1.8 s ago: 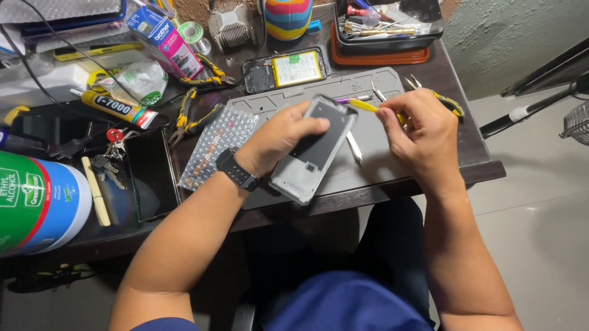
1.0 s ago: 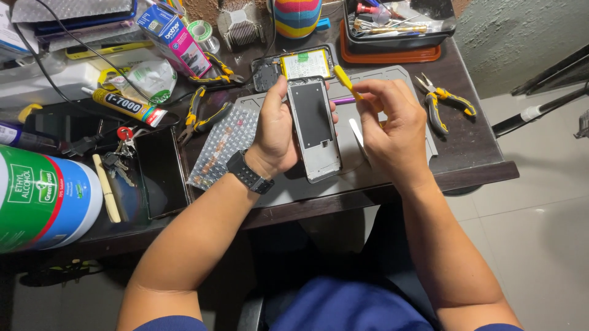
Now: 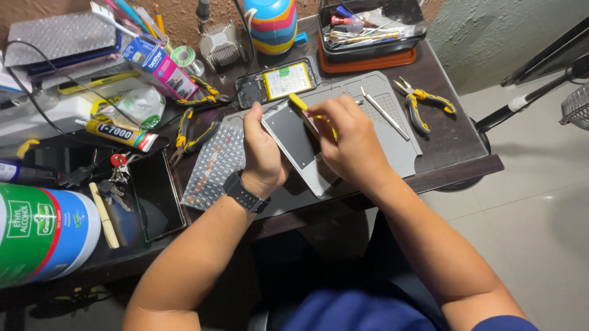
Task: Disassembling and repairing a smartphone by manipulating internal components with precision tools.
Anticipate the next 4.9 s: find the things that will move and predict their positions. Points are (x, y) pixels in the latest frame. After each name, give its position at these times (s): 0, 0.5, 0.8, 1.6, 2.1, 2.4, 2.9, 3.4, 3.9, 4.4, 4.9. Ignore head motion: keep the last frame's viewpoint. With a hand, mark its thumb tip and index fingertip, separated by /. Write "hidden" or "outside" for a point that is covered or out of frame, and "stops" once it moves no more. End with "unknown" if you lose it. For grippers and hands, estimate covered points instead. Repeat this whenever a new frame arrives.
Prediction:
phone midframe with black panel: (299, 145) (297, 149) (288, 142) (295, 148) (289, 142) (278, 136) (280, 138) (270, 131) (269, 130) (268, 129) (263, 130)
yellow cleaning brush: (315, 116) (306, 119) (340, 153) (308, 119) (328, 135) (340, 155) (320, 142) (347, 151) (348, 158) (347, 163) (361, 139)
left hand: (260, 99)/(302, 98) (256, 102)/(297, 99) (242, 100)/(284, 95) (252, 103)/(287, 101) (244, 100)/(288, 96) (233, 96)/(272, 89) (236, 98)/(279, 93) (218, 94)/(268, 87) (219, 90)/(268, 86) (214, 90)/(268, 87) (219, 78)/(275, 89)
right hand: (318, 120)/(309, 113) (312, 124)/(305, 118) (345, 161)/(339, 155) (311, 123)/(305, 119) (331, 135)/(320, 130) (344, 155)/(338, 154) (325, 145)/(316, 142) (353, 152)/(341, 147) (352, 159)/(342, 158) (352, 164)/(342, 165) (370, 149)/(358, 132)

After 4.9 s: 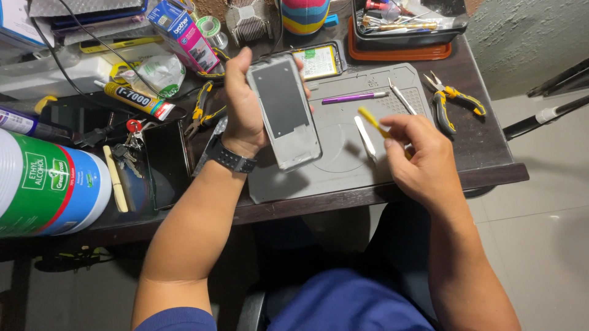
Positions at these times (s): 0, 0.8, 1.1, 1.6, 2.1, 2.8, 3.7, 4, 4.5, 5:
phone midframe with black panel: (284, 110) (291, 125) (288, 120) (274, 108) (274, 109) (271, 108) (277, 111) (277, 110) (272, 108) (289, 116)
yellow cleaning brush: (384, 131) (376, 137) (411, 121) (376, 125) (347, 144) (335, 148) (391, 148) (377, 140) (360, 147) (355, 125)
silver tweezers: (366, 138) (369, 127) (401, 122) (401, 125) stops
left hand: (246, 50)/(301, 68) (269, 55)/(322, 84) (262, 51)/(318, 79) (241, 41)/(298, 65) (241, 42)/(299, 66) (239, 42)/(297, 65) (249, 46)/(305, 70) (248, 44)/(302, 69) (241, 42)/(300, 66) (258, 53)/(305, 76)
right hand: (392, 143)/(381, 124) (380, 147)/(378, 138) (410, 130)/(419, 111) (384, 128)/(381, 126) (356, 147)/(354, 146) (346, 154)/(342, 154) (407, 160)/(401, 152) (392, 149)/(386, 142) (384, 163)/(368, 151) (363, 134)/(358, 126)

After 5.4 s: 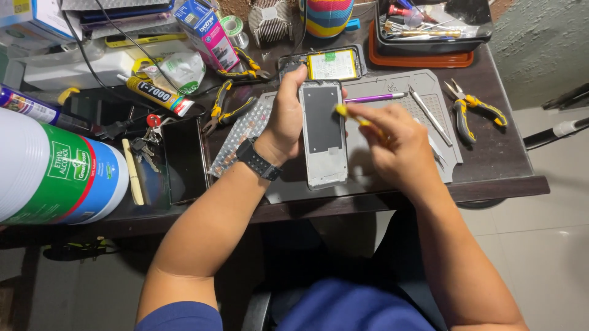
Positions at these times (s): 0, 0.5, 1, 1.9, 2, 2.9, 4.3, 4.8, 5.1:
phone midframe with black panel: (324, 134) (327, 146) (325, 154) (328, 156) (329, 154) (318, 128) (320, 110) (352, 158) (345, 167)
yellow cleaning brush: (362, 120) (375, 109) (390, 105) (392, 118) (376, 121) (374, 160) (385, 127) (417, 104) (391, 110)
left hand: (303, 67)/(342, 87) (321, 83)/(350, 106) (331, 90)/(356, 121) (338, 90)/(358, 123) (335, 94)/(355, 124) (296, 68)/(340, 89) (268, 64)/(320, 60) (338, 88)/(387, 126) (363, 156)/(393, 131)
right hand: (364, 130)/(349, 106) (377, 114)/(365, 100) (393, 108)/(382, 95) (393, 123)/(379, 110) (382, 125)/(368, 114) (382, 163)/(364, 158) (370, 138)/(363, 131) (407, 119)/(393, 116) (384, 125)/(372, 125)

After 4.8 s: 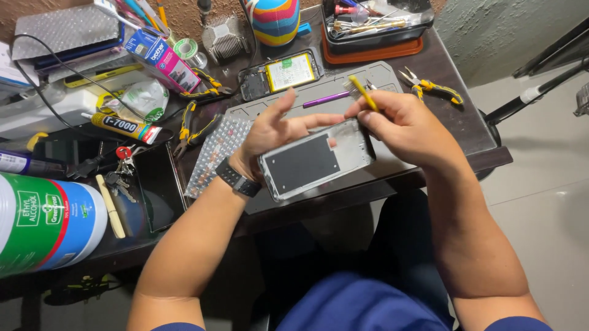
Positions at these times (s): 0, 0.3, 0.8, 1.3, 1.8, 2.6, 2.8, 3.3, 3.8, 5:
phone midframe with black panel: (317, 160) (312, 170) (315, 165) (312, 157) (304, 148) (314, 157) (307, 146) (306, 144) (305, 145) (296, 132)
yellow cleaning brush: (368, 98) (346, 107) (348, 125) (349, 113) (353, 114) (335, 117) (376, 116) (373, 116) (359, 131) (348, 143)
left hand: (289, 95)/(344, 123) (324, 157)/(352, 126) (324, 148)/(348, 124) (318, 132)/(338, 108) (295, 107)/(324, 102) (305, 114)/(330, 103) (292, 106)/(320, 93) (291, 106)/(320, 92) (302, 105)/(322, 93) (286, 99)/(296, 82)
right hand: (361, 114)/(348, 113) (343, 122)/(332, 124) (353, 128)/(339, 117) (353, 113)/(342, 109) (355, 114)/(346, 110) (336, 115)/(327, 113) (376, 117)/(368, 112) (370, 114)/(364, 110) (360, 130)/(351, 126) (352, 143)/(339, 138)

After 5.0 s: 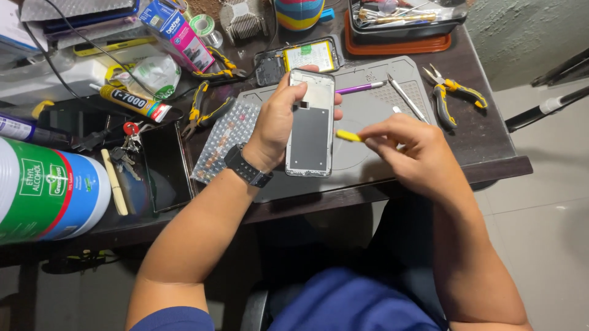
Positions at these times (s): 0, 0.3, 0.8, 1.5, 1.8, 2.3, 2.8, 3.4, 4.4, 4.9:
phone midframe with black panel: (310, 123) (299, 112) (298, 111) (313, 128) (314, 135) (303, 120) (343, 115) (328, 155) stops
yellow cleaning brush: (364, 140) (357, 175) (352, 167) (387, 80) (380, 98) (399, 132) (407, 113) stops
silver tweezers: (398, 110) (398, 110) (398, 110) (398, 110) (398, 110) (398, 110) (398, 110) (398, 110) (434, 135) (422, 132)
left hand: (304, 88)/(316, 71) (288, 78)/(297, 62) (262, 60)/(316, 68) (301, 80)/(333, 71) (311, 88)/(343, 84) (290, 70)/(320, 65) (331, 121)/(317, 58) (304, 188)/(306, 139) (396, 234)/(390, 235) unknown
right hand: (369, 140)/(355, 134) (364, 170)/(353, 171) (361, 165)/(348, 166) (390, 78)/(380, 73) (382, 98)/(375, 93) (403, 137)/(395, 130) (421, 139)/(417, 136) (432, 145)/(422, 133) (438, 140)/(429, 126) (430, 136)/(429, 133)

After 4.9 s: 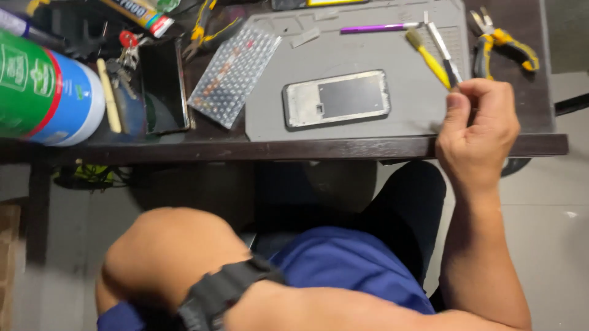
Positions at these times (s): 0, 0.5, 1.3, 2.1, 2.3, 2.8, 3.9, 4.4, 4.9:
phone midframe with black panel: (336, 98) (336, 98) (361, 95) stops
silver tweezers: (456, 88) (453, 103) (445, 109) (379, 108) (380, 108) (371, 113) (366, 115) hidden hidden
right hand: (464, 95)/(463, 92) (462, 97)/(487, 88) (440, 113)/(435, 98) (387, 109)/(373, 112) stops

